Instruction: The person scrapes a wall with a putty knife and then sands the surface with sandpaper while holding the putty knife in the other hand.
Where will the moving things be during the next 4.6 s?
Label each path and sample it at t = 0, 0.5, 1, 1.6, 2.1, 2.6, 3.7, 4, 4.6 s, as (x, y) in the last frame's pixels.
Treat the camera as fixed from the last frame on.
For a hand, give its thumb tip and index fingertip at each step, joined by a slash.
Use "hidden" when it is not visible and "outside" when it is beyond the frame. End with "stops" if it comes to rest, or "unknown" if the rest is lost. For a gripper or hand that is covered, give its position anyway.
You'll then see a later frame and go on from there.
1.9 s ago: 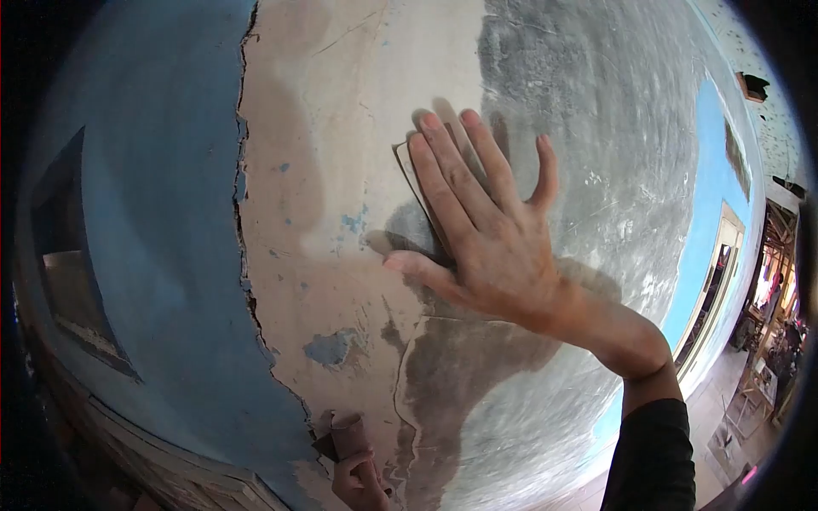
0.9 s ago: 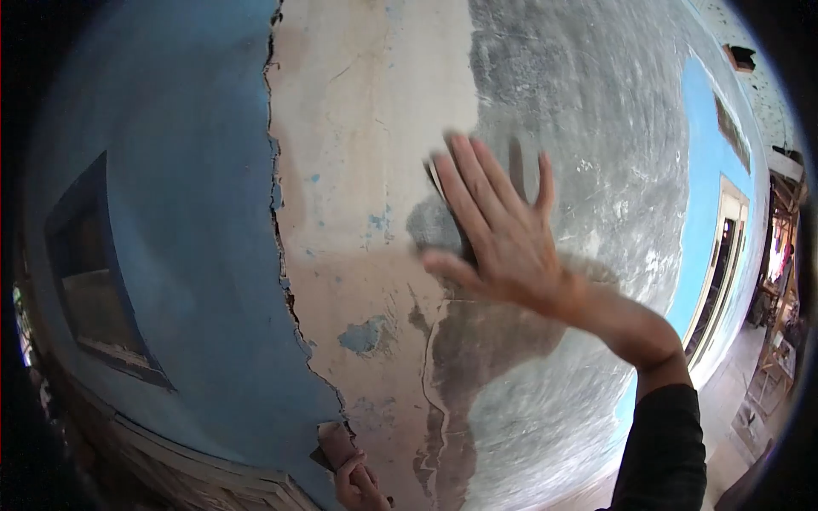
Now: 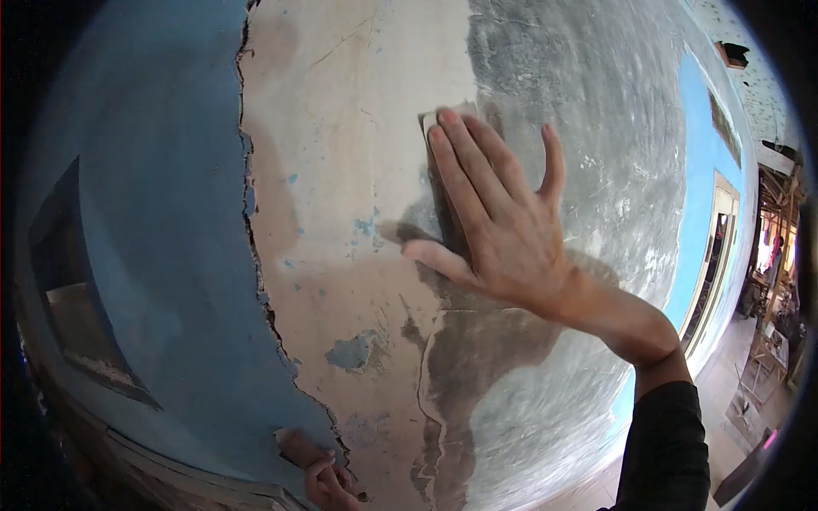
small folded sandpaper piece: (442, 141) (446, 202) (448, 138) (465, 163) (507, 97) (571, 193) (437, 138) (456, 167) (461, 164)
long folded brown sandpaper: (300, 448) (299, 449) (303, 454) (302, 454) (300, 452) (302, 454) (348, 463) (341, 473) (367, 473)
metal putty knife: (312, 468) (309, 465) hidden hidden hidden hidden (351, 478) (342, 487) (364, 488)
left hand: (322, 465)/(326, 457) (325, 465)/(331, 459) (327, 465)/(336, 464) (328, 469)/(335, 461) (326, 465)/(335, 461) (335, 475)/(327, 459) (372, 477)/(381, 473) (363, 487)/(372, 483) (386, 487)/(394, 485)
right hand: (413, 260)/(447, 140) (407, 338)/(375, 261) (414, 274)/(402, 164) (411, 287)/(391, 188) (428, 230)/(435, 123) (534, 278)/(565, 188) (434, 268)/(437, 156) (440, 283)/(443, 170) (447, 281)/(451, 170)

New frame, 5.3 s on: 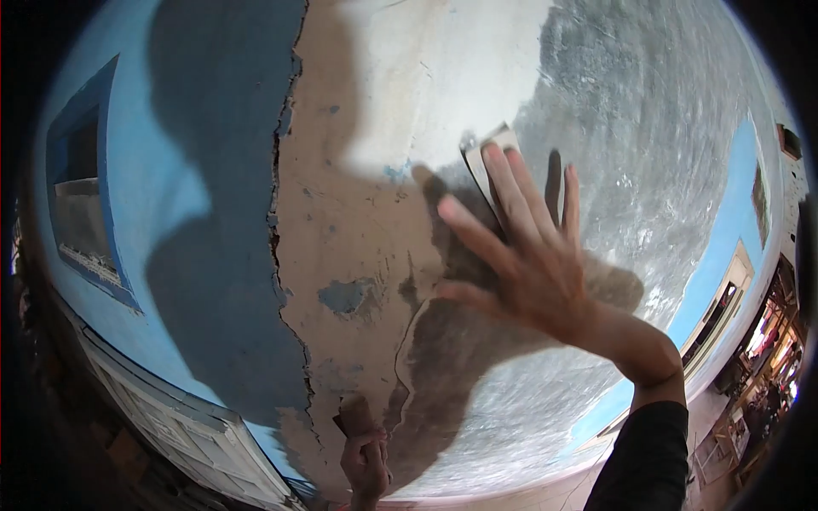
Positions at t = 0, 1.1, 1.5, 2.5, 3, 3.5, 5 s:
small folded sandpaper piece: (488, 160) (482, 151) (465, 113) (469, 121) (465, 108) (494, 366) (440, 455)
long folded brown sandpaper: (357, 415) (339, 415) (352, 416) (351, 421) (359, 421) (346, 438) (422, 474)
metal putty knife: (348, 431) (335, 431) (346, 431) (344, 434) (352, 435) (337, 450) hidden
left hand: (372, 438)/(377, 438) (358, 435)/(365, 434) (371, 438)/(378, 438) (369, 439)/(375, 439) (372, 442)/(380, 442) (361, 461)/(358, 447) (430, 465)/(424, 455)
right hand: (440, 275)/(431, 191) (436, 263)/(429, 173) (421, 251)/(415, 154) (423, 255)/(414, 160) (419, 220)/(409, 145) (508, 384)/(511, 367) (443, 472)/(433, 465)

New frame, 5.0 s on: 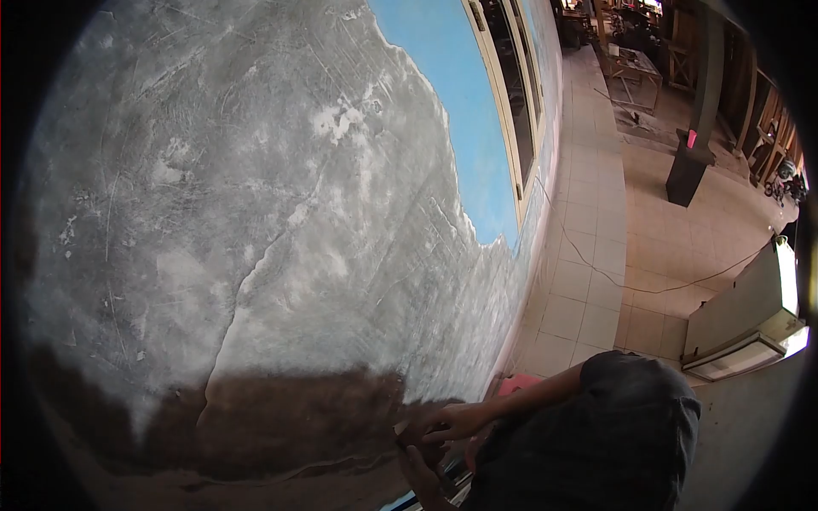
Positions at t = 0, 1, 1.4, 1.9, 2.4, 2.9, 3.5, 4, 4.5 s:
small folded sandpaper piece: (409, 431) (414, 428) (379, 390) (94, 423) hidden (74, 436) hidden hidden hidden
long folded brown sandpaper: (423, 450) (409, 445) (409, 458) (403, 455) (397, 466) (399, 462) (390, 474) (385, 479) (384, 470)
metal putty knife: hidden hidden (420, 475) (407, 472) (399, 479) (401, 475) (392, 487) (388, 492) (388, 484)
left hand: (415, 444)/(407, 433) (417, 447)/(404, 438) (412, 457)/(396, 448) (411, 461)/(400, 452) (401, 467)/(391, 458) (402, 466)/(391, 456) (392, 477)/(386, 469) (389, 481)/(379, 471) (389, 476)/(378, 468)
right hand: (427, 440)/(418, 437) (428, 436)/(418, 430) (390, 406)/(368, 393) (128, 413)/(91, 440) unknown

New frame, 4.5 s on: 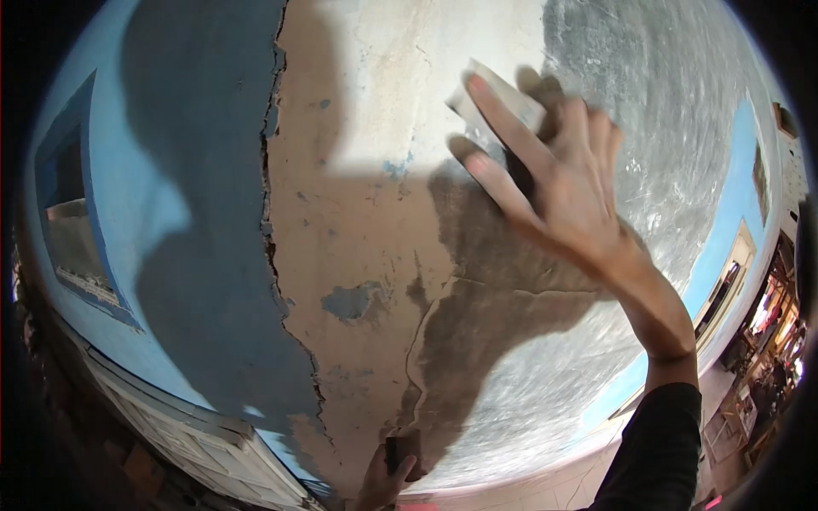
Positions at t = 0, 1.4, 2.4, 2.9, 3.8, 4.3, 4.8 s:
small folded sandpaper piece: (495, 106) (519, 154) (486, 122) (436, 80) (478, 168) (460, 74) (453, 148)
long folded brown sandpaper: (408, 451) (392, 439) (392, 454) (384, 445) (384, 446) (388, 446) (375, 448)
metal putty knife: (392, 461) (376, 448) (374, 463) (369, 456) (367, 457) (374, 457) (359, 460)
left hand: (410, 458)/(402, 445) (397, 444)/(384, 423) (393, 457)/(383, 439) (386, 448)/(375, 430) (387, 449)/(375, 431) (394, 449)/(382, 429) (381, 450)/(368, 435)
right hand: (470, 164)/(468, 89) (492, 189)/(498, 117) (447, 204)/(493, 73) (422, 203)/(451, 56) (438, 247)/(490, 123) (412, 194)/(460, 62) (418, 260)/(426, 140)

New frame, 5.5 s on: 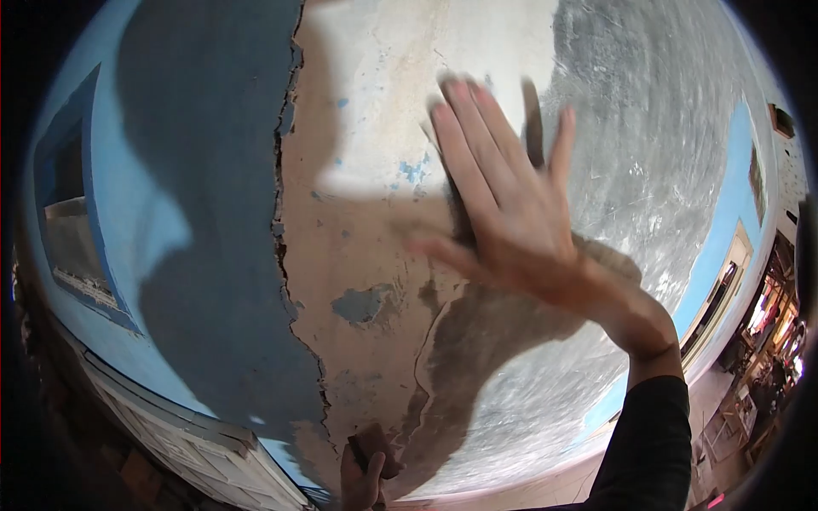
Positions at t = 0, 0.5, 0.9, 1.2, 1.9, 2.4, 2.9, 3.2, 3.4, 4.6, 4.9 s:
small folded sandpaper piece: (447, 130) (465, 141) (479, 149) (489, 156) (520, 165) (517, 263) (459, 433) (428, 469) (423, 476) (428, 449) (459, 450)
long folded brown sandpaper: (377, 450) (393, 447) (403, 453) (396, 460) (393, 464) (380, 467) (379, 459) (413, 479) (414, 473) (427, 454) (414, 424)
metal putty knife: (362, 460) (378, 461) (388, 464) (378, 470) (378, 474) (363, 478) (371, 481) (399, 498) (399, 495) (463, 444) (491, 427)
left hand: (384, 451)/(370, 433) (396, 450)/(383, 433) (407, 455)/(395, 435) (397, 462)/(384, 444) (397, 466)/(387, 449) (389, 471)/(376, 454) (384, 462)/(375, 449) (418, 480)/(415, 480) (419, 475)/(413, 479) (431, 457)/(417, 436) (426, 430)/(404, 401)
right hand: (411, 256)/(444, 120) (407, 272)/(438, 132) (413, 289)/(438, 166) (451, 243)/(498, 123) (479, 237)/(516, 126) (520, 279)/(517, 247) (476, 420)/(473, 406) (433, 464)/(429, 454) (426, 473)/(424, 460) (448, 477)/(441, 465) (475, 458)/(471, 457)

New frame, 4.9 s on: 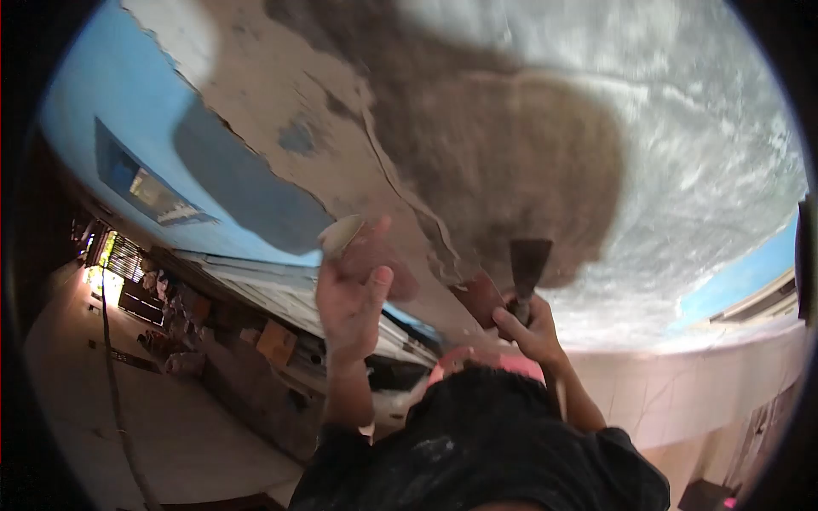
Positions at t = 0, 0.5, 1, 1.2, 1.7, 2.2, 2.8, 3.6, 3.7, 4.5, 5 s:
small folded sandpaper piece: (481, 298) (480, 296) (480, 285) (481, 282) (485, 277) (488, 267) (490, 261) (493, 268) (501, 268) (522, 279) (519, 281)
long folded brown sandpaper: (367, 255) outside hidden outside hidden outside hidden hidden outside outside outside
metal putty knife: (527, 276) (523, 274) (527, 261) (529, 259) (535, 256) (544, 251) (553, 247) (558, 252) (564, 252) (586, 264) (582, 262)
left hand: (376, 264)/(361, 229) outside unknown
right hand: (494, 311)/(496, 309) (495, 310)/(497, 309) (500, 300)/(501, 296) (501, 299)/(502, 295) (506, 290)/(508, 288) (508, 282)/(510, 278) (512, 273)/(515, 268) (516, 277)/(519, 271) (521, 279)/(524, 272) (539, 289)/(541, 278) (539, 287)/(539, 278)

